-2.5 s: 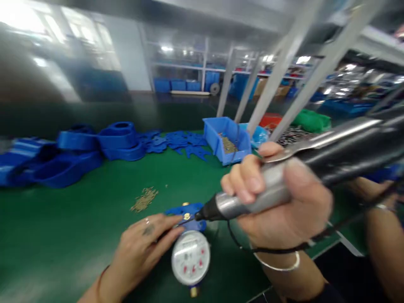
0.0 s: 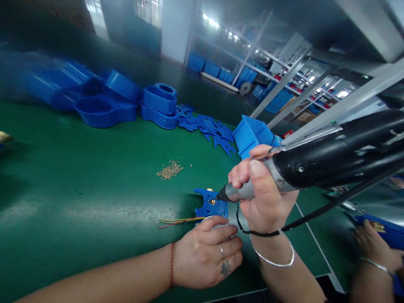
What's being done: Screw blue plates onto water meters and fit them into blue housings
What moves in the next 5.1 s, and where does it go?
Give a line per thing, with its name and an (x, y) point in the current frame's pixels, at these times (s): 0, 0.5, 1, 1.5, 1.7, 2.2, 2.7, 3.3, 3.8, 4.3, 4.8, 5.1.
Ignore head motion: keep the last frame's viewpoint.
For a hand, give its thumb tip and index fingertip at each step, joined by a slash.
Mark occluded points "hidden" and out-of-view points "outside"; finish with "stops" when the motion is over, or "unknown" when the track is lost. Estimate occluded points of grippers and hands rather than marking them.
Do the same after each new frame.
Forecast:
black and silver electric screwdriver: (287, 168) (285, 171) (322, 166) (242, 162) (228, 166) (231, 168) (236, 176) stops
water meter with white dial: (216, 222) (215, 221) (213, 222) (212, 228) (212, 231) (212, 237) stops
blue plastic meter housing: (160, 98) (160, 98) (160, 98) (160, 98) (160, 98) (160, 98) (160, 98) (165, 97) (249, 191) (306, 250) (141, 159) (126, 172)
left hand: (240, 260)/(241, 257) (241, 260)/(242, 258) (244, 265)/(248, 263) (242, 264)/(250, 264) (240, 262)/(249, 260) (144, 237)/(153, 213) (124, 195)/(114, 168) (174, 107)/(169, 100) unknown
right hand: (249, 161)/(254, 157) (251, 167)/(254, 169) (341, 167)/(316, 136) (238, 167)/(242, 167) (228, 171)/(234, 165) (232, 172)/(232, 177) (230, 223)/(225, 218) (256, 221)/(251, 209) (280, 232)/(295, 199) (322, 268)/(307, 258) (203, 240)/(207, 207) (189, 225)/(180, 215)

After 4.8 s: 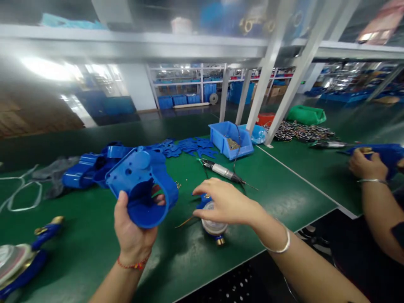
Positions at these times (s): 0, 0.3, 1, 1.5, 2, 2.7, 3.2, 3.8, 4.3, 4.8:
blue plastic meter housing: (143, 185) (138, 198) (158, 188) (173, 188) (182, 188) (186, 189) (191, 189) (207, 194) (212, 192) (203, 200)
left hand: (130, 187)/(146, 182) (127, 200)/(138, 195) (155, 193)/(155, 194) (174, 192)/(163, 187) (181, 192)/(171, 186) (189, 198)/(173, 194) unknown
right hand: (196, 213)/(194, 195) (195, 216)/(187, 214) (190, 192)/(185, 196) (186, 192)/(184, 193) (188, 189)/(187, 191) (189, 190)/(190, 195) (203, 182)/(201, 171) (213, 175)/(198, 176) (206, 181)/(194, 179) (213, 162)/(208, 175)

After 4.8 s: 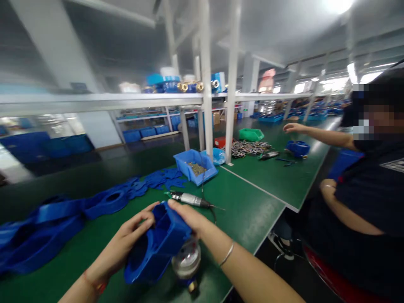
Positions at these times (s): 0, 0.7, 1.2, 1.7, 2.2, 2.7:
water meter with white dial: (186, 256) (186, 256) (181, 252) (182, 256) (181, 256) (185, 248)
blue plastic meter housing: (157, 242) (176, 239) (173, 231) (171, 221) (171, 222) (178, 218)
left hand: (153, 219)/(151, 226) (157, 218)/(157, 224) (144, 232)/(149, 234) (157, 229)/(153, 224) (160, 234)/(159, 226) (161, 231)/(163, 228)
right hand: (169, 196)/(169, 210) (183, 208)/(179, 200) (185, 214)/(183, 207) (183, 215)/(180, 213) (186, 218)/(182, 215) (187, 238)/(191, 225)

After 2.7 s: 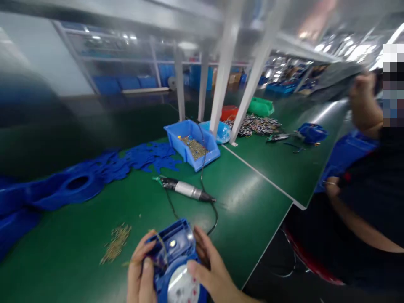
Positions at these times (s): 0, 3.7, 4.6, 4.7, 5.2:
water meter with white dial: (184, 286) (242, 170) stops
blue plastic meter housing: (177, 263) (235, 169) stops
water meter with white dial: hidden (170, 286) (163, 284) (163, 284) (175, 279)
flat blue notched plate: hidden hidden (150, 168) (150, 168) (159, 166)
left hand: (147, 259)/(152, 249) (183, 287)/(156, 269) (85, 247)/(89, 241) (94, 233)/(98, 227) (187, 279)/(189, 264)
right hand: (187, 274)/(189, 233) outside (168, 262)/(166, 228) (169, 211)/(172, 197) (165, 166)/(169, 165)

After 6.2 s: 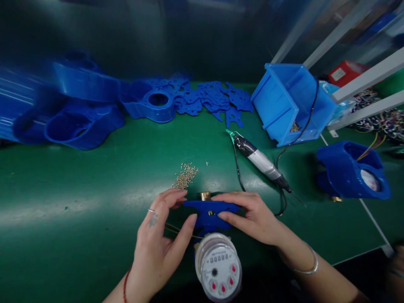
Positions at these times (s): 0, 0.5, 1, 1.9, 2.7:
left hand: (189, 212)/(186, 193) (208, 224)/(205, 200) (207, 220)/(206, 198) (207, 222)/(206, 199) (173, 174)/(173, 169)
right hand: (221, 215)/(212, 201) (219, 208)/(211, 197) (220, 210)/(217, 198) (219, 212)/(218, 199) (259, 170)/(265, 156)

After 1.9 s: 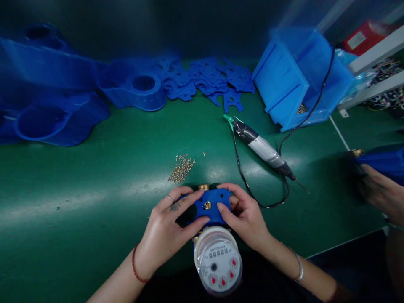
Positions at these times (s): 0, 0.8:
left hand: (205, 216)/(203, 193) (167, 168)/(168, 162)
right hand: (218, 205)/(217, 191) (261, 159)/(268, 143)

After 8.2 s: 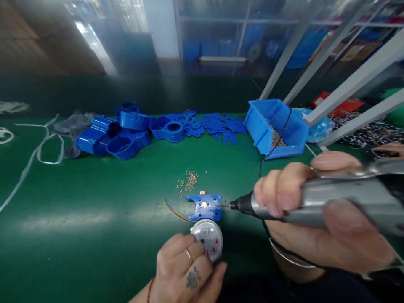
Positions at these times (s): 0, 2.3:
black and silver electric screwdriver: (347, 200) (250, 187)
water meter with white dial: (207, 241) (204, 229)
left hand: (209, 253)/(200, 278) (229, 250)/(224, 258)
right hand: (350, 196)/(330, 170) (207, 190)/(213, 173)

